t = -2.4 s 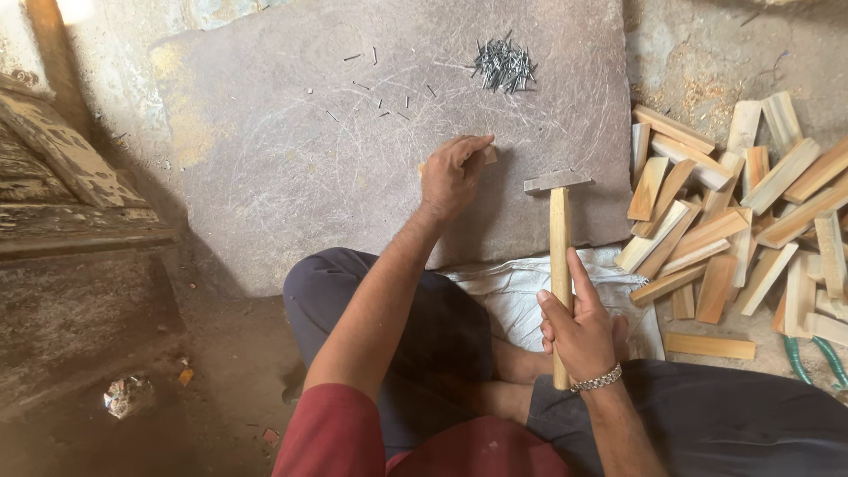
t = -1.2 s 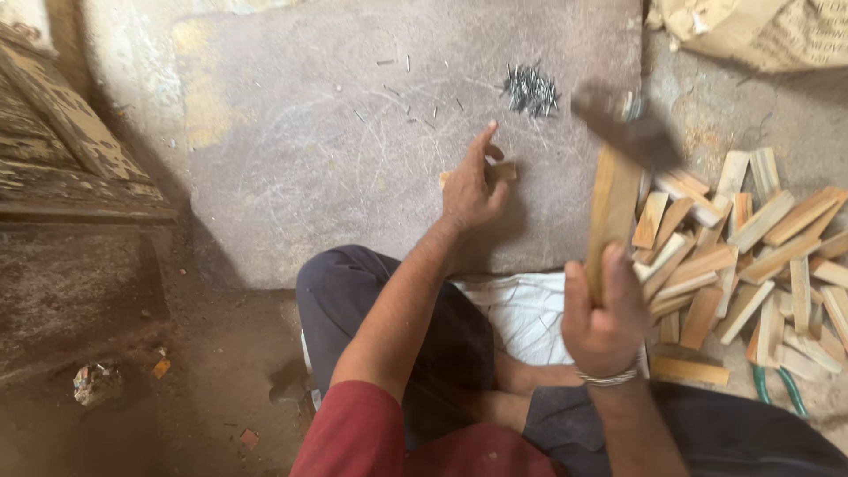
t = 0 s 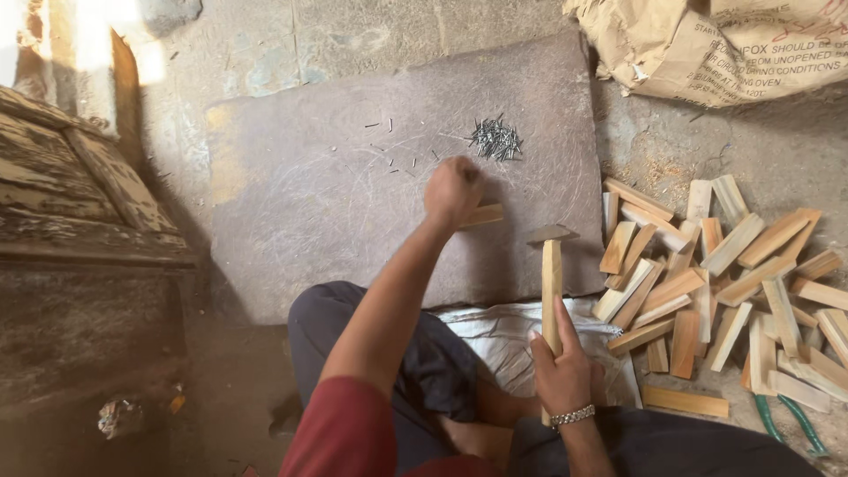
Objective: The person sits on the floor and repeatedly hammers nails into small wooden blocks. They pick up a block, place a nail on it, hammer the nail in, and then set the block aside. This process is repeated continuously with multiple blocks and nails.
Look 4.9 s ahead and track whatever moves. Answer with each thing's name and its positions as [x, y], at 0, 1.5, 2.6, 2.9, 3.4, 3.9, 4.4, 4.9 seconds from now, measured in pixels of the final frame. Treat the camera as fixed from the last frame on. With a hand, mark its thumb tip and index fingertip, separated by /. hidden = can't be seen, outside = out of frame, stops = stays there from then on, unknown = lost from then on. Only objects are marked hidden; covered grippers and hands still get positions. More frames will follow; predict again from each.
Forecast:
wooden-handled hammer: [551, 302] [536, 304] [506, 231] [500, 248] [523, 318] [533, 252] [523, 277] [522, 320]
small tan wooden block: [474, 216] [452, 218] [448, 213] [452, 217] [433, 212] outside hidden hidden
orange-brown wooden block: [775, 236] [775, 236] [775, 236] [775, 236] [775, 236] [775, 236] [775, 236] [688, 197]
left hand: [482, 176]/[474, 175] [471, 209]/[477, 204] [473, 213]/[456, 175] [466, 218]/[453, 177] [435, 224]/[433, 217] outside [743, 245]/[719, 227] [658, 201]/[663, 212]
right hand: [533, 337]/[560, 299] [519, 340]/[547, 298] [499, 285]/[515, 245] [502, 294]/[518, 255] [507, 351]/[529, 315] [517, 340]/[544, 312] [515, 342]/[525, 312] [513, 340]/[527, 310]

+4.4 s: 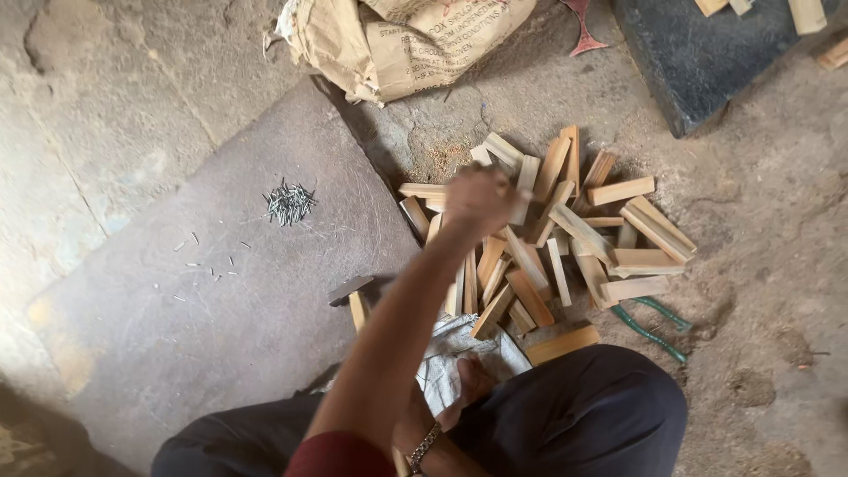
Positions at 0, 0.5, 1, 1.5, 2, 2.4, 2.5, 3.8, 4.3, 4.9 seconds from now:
wooden-handled hammer: [362, 321] [371, 363] [380, 355] [387, 353] [354, 324] [364, 364] [384, 359] [309, 319] [359, 345] [390, 359]
orange-brown wooden block: [553, 167] [441, 189] [302, 293] [295, 297] [295, 297] [290, 313] [292, 311] [288, 304] [296, 300] [327, 293]
left hand: [517, 202]/[499, 194] [415, 206]/[428, 212] [280, 296]/[292, 293] [280, 220]/[282, 218] [276, 293]/[279, 287] [302, 309]/[306, 298] [305, 302]/[309, 291] [306, 297]/[255, 270] [301, 305]/[281, 272] [285, 290]/[274, 302]
right hand: [374, 387]/[382, 350] [363, 389]/[378, 348] [368, 388]/[390, 337] [374, 388]/[401, 341] [358, 373]/[360, 326] [361, 397]/[364, 347] [376, 400]/[390, 346] [329, 371]/[321, 329] [365, 392]/[365, 344] [386, 396]/[396, 348]

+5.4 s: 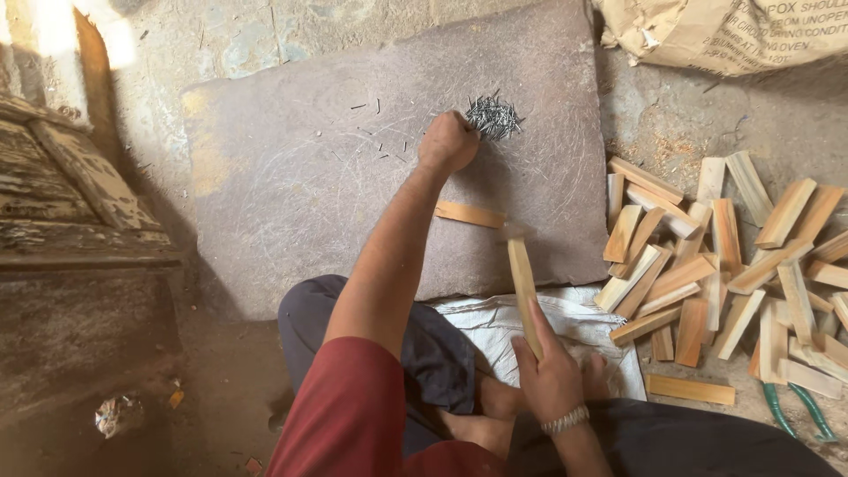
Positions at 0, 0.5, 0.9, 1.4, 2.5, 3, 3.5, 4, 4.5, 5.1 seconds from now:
wooden-handled hammer: [525, 294] [532, 296] [540, 305] [539, 301] [552, 284] [537, 319] [533, 350] [518, 275] [529, 305] [530, 300]
orange-brown wooden block: [470, 213] [460, 199] [465, 204] [464, 206] [470, 206] [450, 195] outside hidden hidden hidden
pale wooden block: [786, 212] [786, 212] [786, 212] [786, 212] [786, 212] [786, 212] [786, 212] [792, 191] [643, 177] [460, 198]
left hand: [475, 133]/[469, 135] [476, 205]/[482, 200] [489, 206]/[498, 201] [490, 202]/[498, 194] [473, 211]/[464, 158] [453, 215]/[459, 208] outside [772, 210]/[740, 203] [622, 205]/[624, 209] [443, 142]/[435, 147]
right hand: [514, 341]/[536, 299] [516, 330]/[542, 289] [522, 337]/[550, 296] [520, 335]/[549, 295] [525, 305]/[540, 292] [527, 334]/[564, 299] [523, 329]/[541, 296] [518, 331]/[532, 296] [514, 323]/[536, 293] [508, 322]/[542, 286]

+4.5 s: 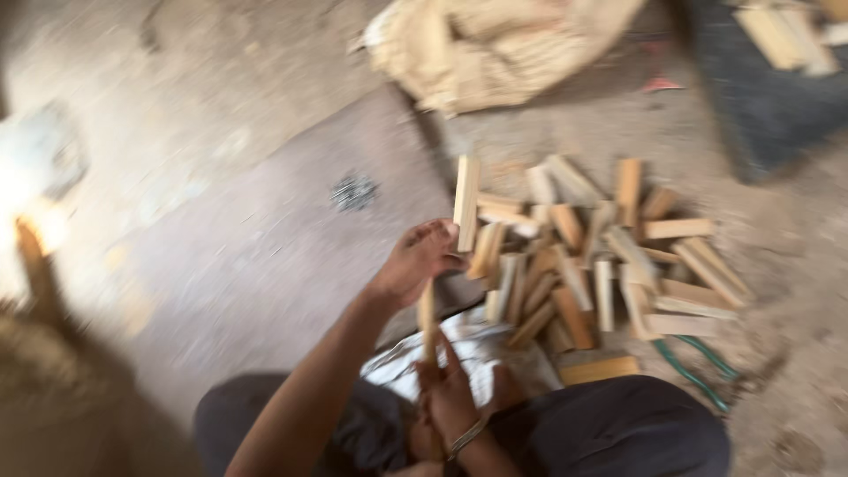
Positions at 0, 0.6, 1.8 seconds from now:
pale wooden block: [465, 203] [357, 260] [352, 269]
left hand: [452, 230]/[462, 232] [328, 219]/[324, 225] [347, 270]/[351, 261]

